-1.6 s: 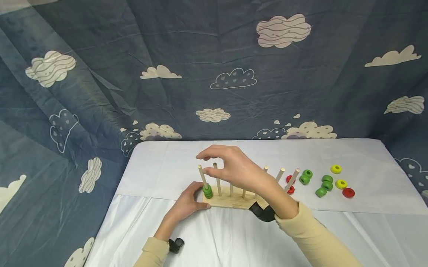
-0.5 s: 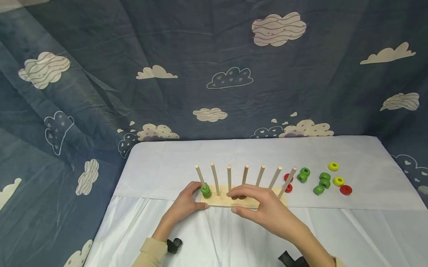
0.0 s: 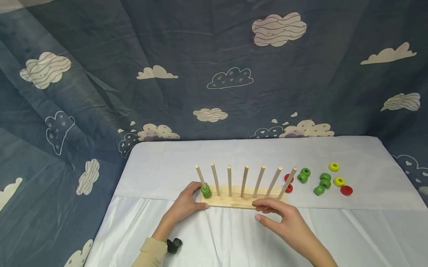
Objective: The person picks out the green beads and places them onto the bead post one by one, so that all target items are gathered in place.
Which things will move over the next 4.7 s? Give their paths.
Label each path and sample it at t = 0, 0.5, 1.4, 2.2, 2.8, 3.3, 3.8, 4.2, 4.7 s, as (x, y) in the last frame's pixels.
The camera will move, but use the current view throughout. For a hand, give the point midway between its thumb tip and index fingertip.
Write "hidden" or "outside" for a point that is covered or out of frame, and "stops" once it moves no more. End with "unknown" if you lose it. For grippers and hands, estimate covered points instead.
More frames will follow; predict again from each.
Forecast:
green wooden bead: (319, 191) (319, 191) (319, 191) (313, 190) (315, 191) (312, 183) (311, 177) (310, 171) (306, 163)
right hand: (259, 209) (287, 207) (323, 192) (317, 191) (319, 191) (316, 182) (315, 176) (313, 171) (312, 163)

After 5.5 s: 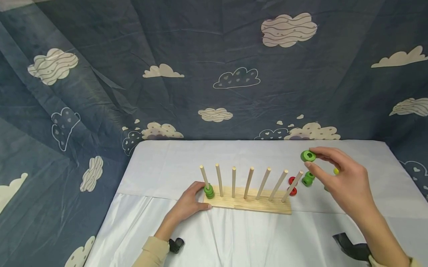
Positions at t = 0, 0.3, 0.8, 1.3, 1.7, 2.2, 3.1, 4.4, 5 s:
green wooden bead: (308, 156) (301, 154) (288, 151) (272, 150) (257, 150) (240, 150) (214, 156) (202, 167) (205, 178)
right hand: (312, 157) (306, 155) (294, 154) (279, 155) (264, 155) (247, 154) (221, 158) (208, 169) (209, 167)

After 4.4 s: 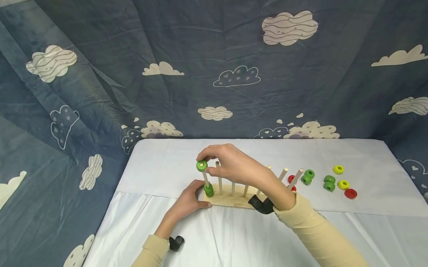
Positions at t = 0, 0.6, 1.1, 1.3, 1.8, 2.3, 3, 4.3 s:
green wooden bead: (201, 165) (205, 177) (208, 185) stops
right hand: (208, 167) (209, 165) (213, 169) (217, 178) (232, 198) (253, 207) (283, 206) (337, 190)

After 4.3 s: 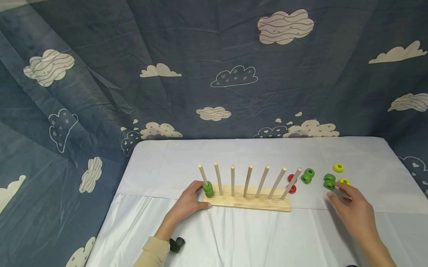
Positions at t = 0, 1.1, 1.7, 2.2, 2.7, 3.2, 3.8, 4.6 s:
green wooden bead: (329, 185) (320, 187) (322, 187) (317, 182) (316, 172) (315, 163) (306, 156) (283, 151)
right hand: (336, 188) (324, 187) (326, 187) (322, 180) (321, 171) (322, 163) (312, 158) (291, 156)

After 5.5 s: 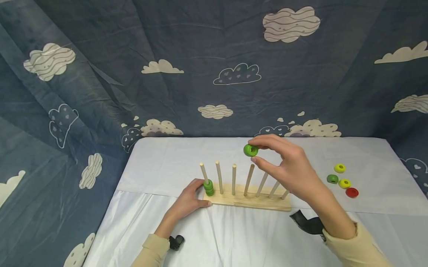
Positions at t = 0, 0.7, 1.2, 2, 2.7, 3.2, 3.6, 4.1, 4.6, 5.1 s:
green wooden bead: (251, 150) (223, 152) (207, 155) (202, 164) (207, 181) stops
right hand: (257, 154) (230, 154) (215, 158) (209, 166) (210, 164) (217, 170) (229, 188) (245, 203) (268, 212) (294, 207)

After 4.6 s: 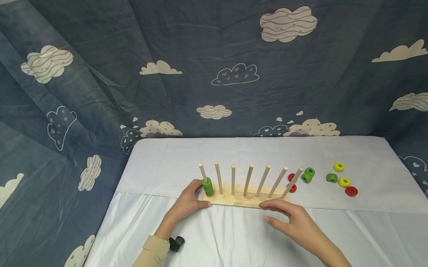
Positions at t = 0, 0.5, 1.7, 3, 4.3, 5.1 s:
green wooden bead: (306, 178) (306, 178) (306, 178) (309, 184) (317, 171) (308, 152)
right hand: (267, 212) (294, 207) (313, 181) (311, 184) (319, 170) (314, 154)

